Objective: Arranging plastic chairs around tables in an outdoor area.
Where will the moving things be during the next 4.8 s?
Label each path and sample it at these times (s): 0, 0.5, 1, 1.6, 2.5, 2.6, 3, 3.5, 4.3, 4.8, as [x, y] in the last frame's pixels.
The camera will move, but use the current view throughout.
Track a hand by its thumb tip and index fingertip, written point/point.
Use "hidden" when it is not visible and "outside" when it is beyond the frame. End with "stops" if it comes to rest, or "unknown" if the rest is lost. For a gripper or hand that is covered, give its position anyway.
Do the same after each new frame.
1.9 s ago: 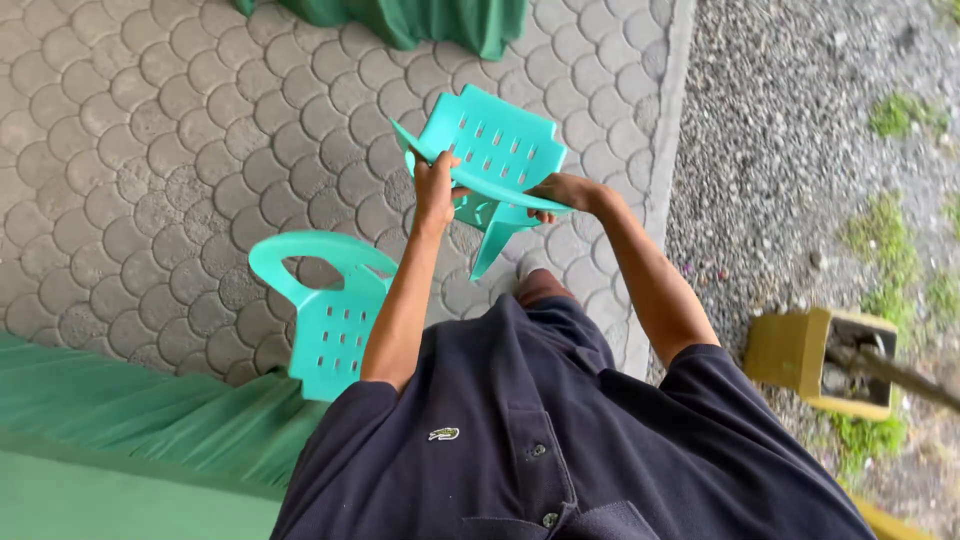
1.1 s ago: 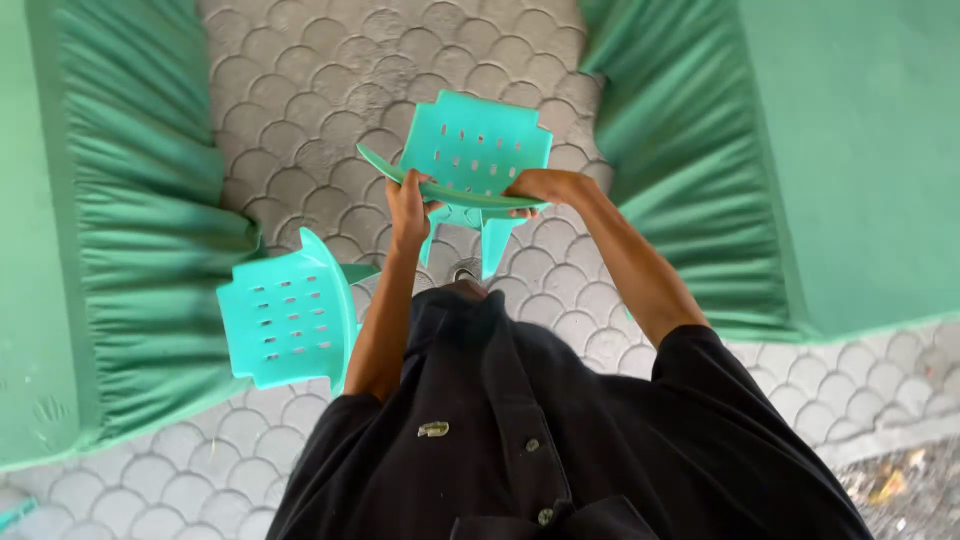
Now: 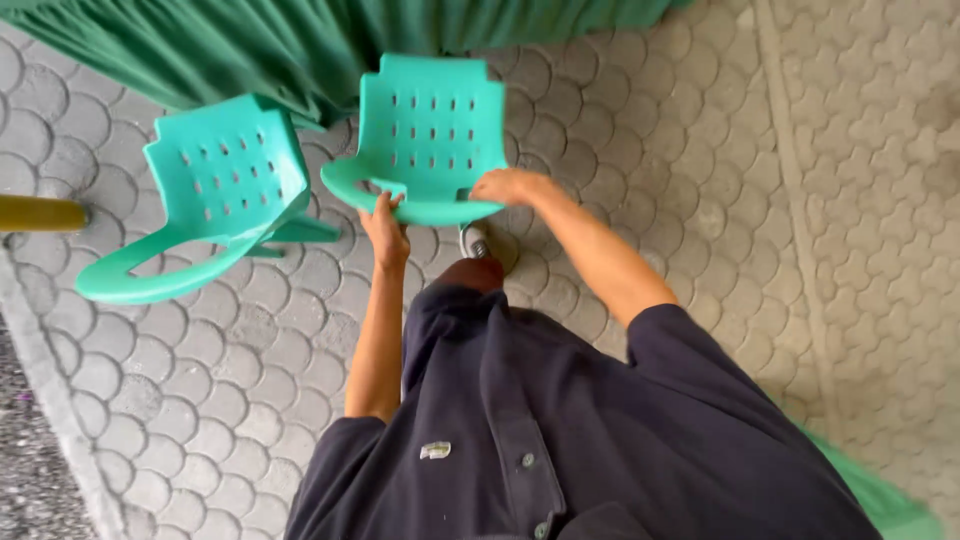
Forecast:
turquoise plastic chair: [432, 143] [434, 132] [459, 128] [488, 116] [484, 98] [484, 100] [488, 95] [473, 107] stops
left hand: [389, 185]/[372, 182] [406, 198]/[390, 203] [443, 206]/[434, 213] [465, 182]/[429, 180] [453, 162]/[423, 157] [457, 160]/[427, 156] [461, 158]/[444, 155] [436, 285]/[432, 271] [198, 374]/[200, 359] [145, 266]/[138, 259]
right hand: [470, 186]/[480, 196] [521, 178]/[546, 169] [554, 155]/[561, 155] [583, 132]/[594, 138] [589, 121]/[593, 129] [594, 125]/[599, 133] [585, 132]/[594, 131] [542, 225]/[541, 216] [268, 259]/[276, 254] [254, 215]/[271, 215]

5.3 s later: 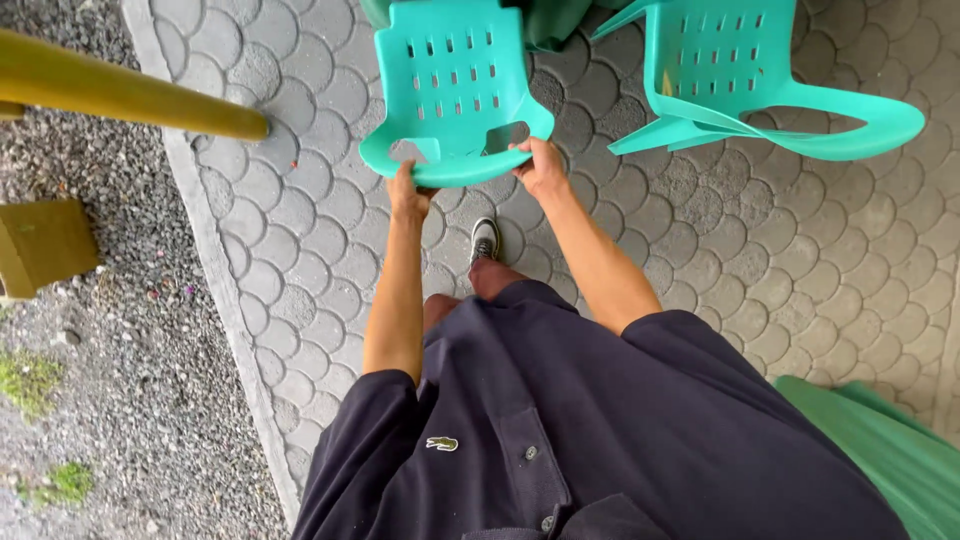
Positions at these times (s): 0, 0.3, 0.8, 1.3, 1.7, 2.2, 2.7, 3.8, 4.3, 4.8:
turquoise plastic chair: [453, 87] [462, 95] [471, 73] stops
left hand: [413, 149]/[401, 156] [428, 166]/[418, 164] [296, 199]/[304, 187] [129, 36]/[139, 23] outside outside outside outside outside outside
right hand: [523, 142]/[528, 137] [540, 145]/[567, 138] [390, 183]/[383, 165] outside outside outside outside outside outside outside

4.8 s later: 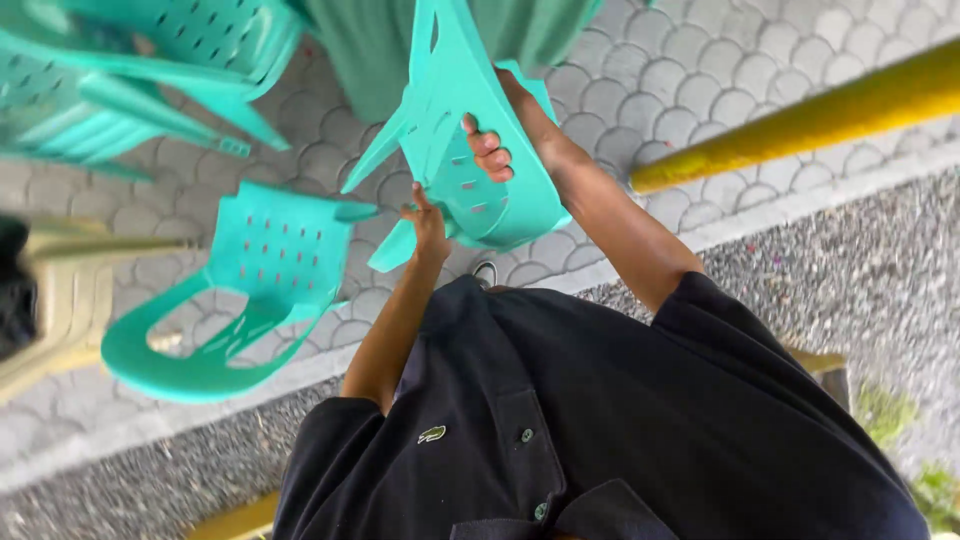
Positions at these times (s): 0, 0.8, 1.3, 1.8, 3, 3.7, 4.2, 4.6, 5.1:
turquoise plastic chair: [468, 158] [657, 55] [761, 9] outside outside outside outside outside outside
left hand: [423, 201]/[418, 181] [625, 4]/[619, 62] outside/[750, 10] outside outside outside outside outside outside
right hand: [488, 69]/[476, 129] outside/[702, 7] outside outside outside outside outside outside outside

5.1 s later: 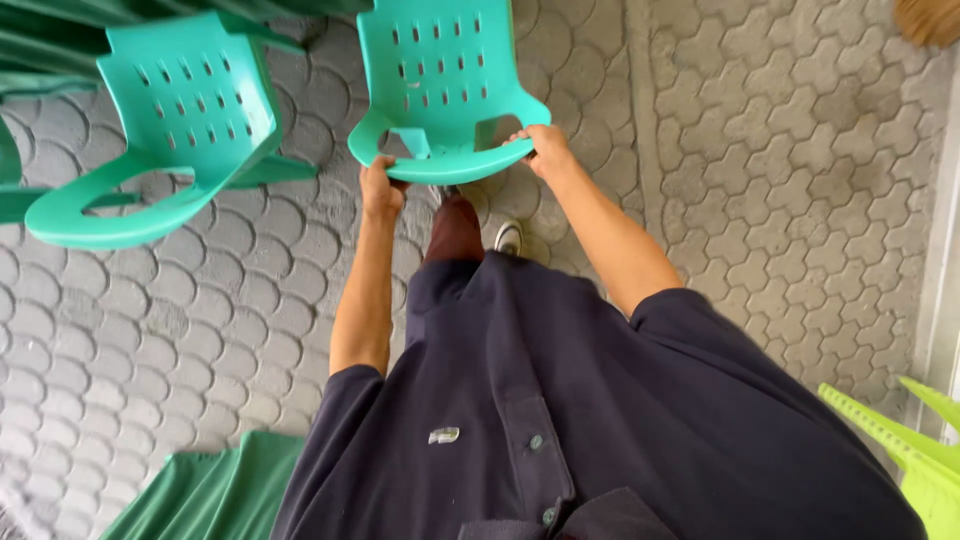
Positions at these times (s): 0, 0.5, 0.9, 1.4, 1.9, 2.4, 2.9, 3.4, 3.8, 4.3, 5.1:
turquoise plastic chair: [442, 78] [457, 53] [455, 48] [438, 29] [438, 29] [438, 29] [438, 29] [438, 29] hidden hidden hidden
left hand: [392, 155]/[378, 151] [424, 123]/[410, 120] [409, 125]/[419, 131] [361, 272]/[361, 259] [209, 428]/[214, 416] [56, 522]/[74, 514] outside outside outside outside outside
right hand: [523, 131]/[534, 125] [552, 93]/[561, 94] [562, 84]/[571, 102] [427, 201]/[421, 199] [233, 355]/[230, 353] [45, 433]/[47, 434] outside outside outside outside outside

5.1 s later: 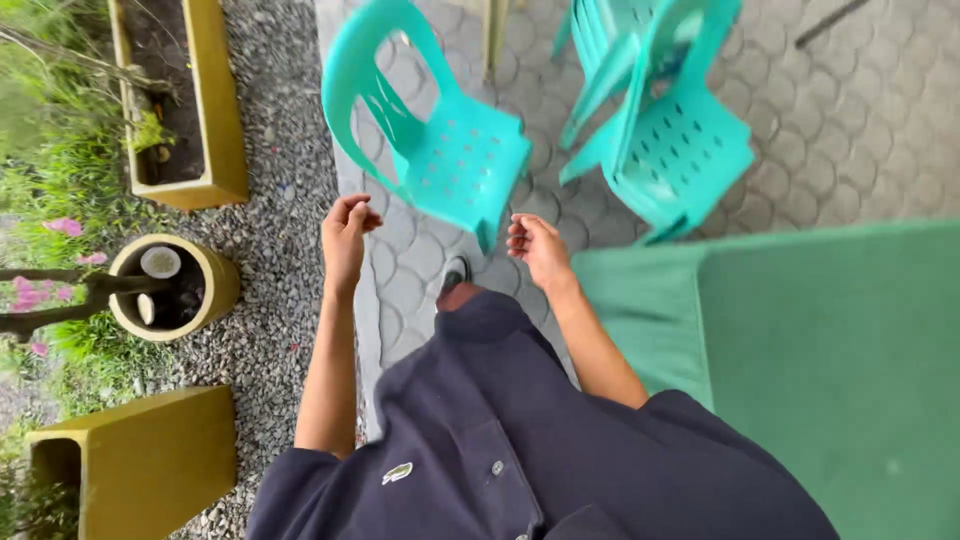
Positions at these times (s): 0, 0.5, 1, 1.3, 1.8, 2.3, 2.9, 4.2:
turquoise plastic chair: [453, 158] [453, 158] [490, 171] [523, 179] [508, 195] [505, 246] [374, 439] outside
left hand: [365, 194]/[374, 189] [334, 28]/[333, 31] [427, 39]/[409, 64] [510, 86]/[504, 84] [499, 88]/[500, 85] [497, 169]/[527, 162] [382, 445]/[407, 447] outside
right hand: [528, 206]/[519, 208] [488, 25]/[483, 23] [443, 99]/[455, 103] [458, 156]/[483, 155] [467, 210]/[455, 224] [403, 268]/[399, 268] [218, 460]/[227, 452] outside

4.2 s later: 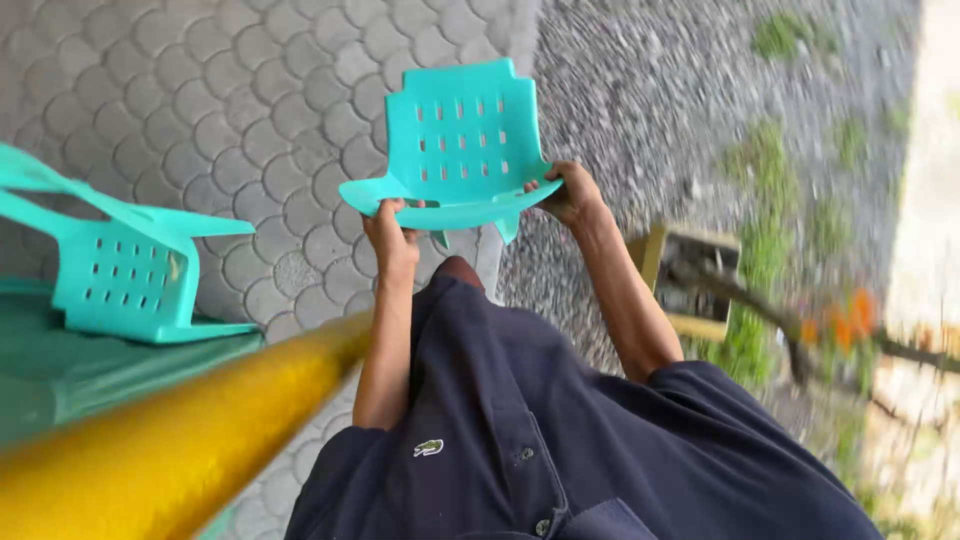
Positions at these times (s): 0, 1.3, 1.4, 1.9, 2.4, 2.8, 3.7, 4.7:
turquoise plastic chair: [462, 150] outside outside outside outside outside outside outside
left hand: [395, 195]/[376, 185] outside outside outside outside outside outside outside
right hand: [551, 172]/[548, 167] outside outside outside outside outside outside outside

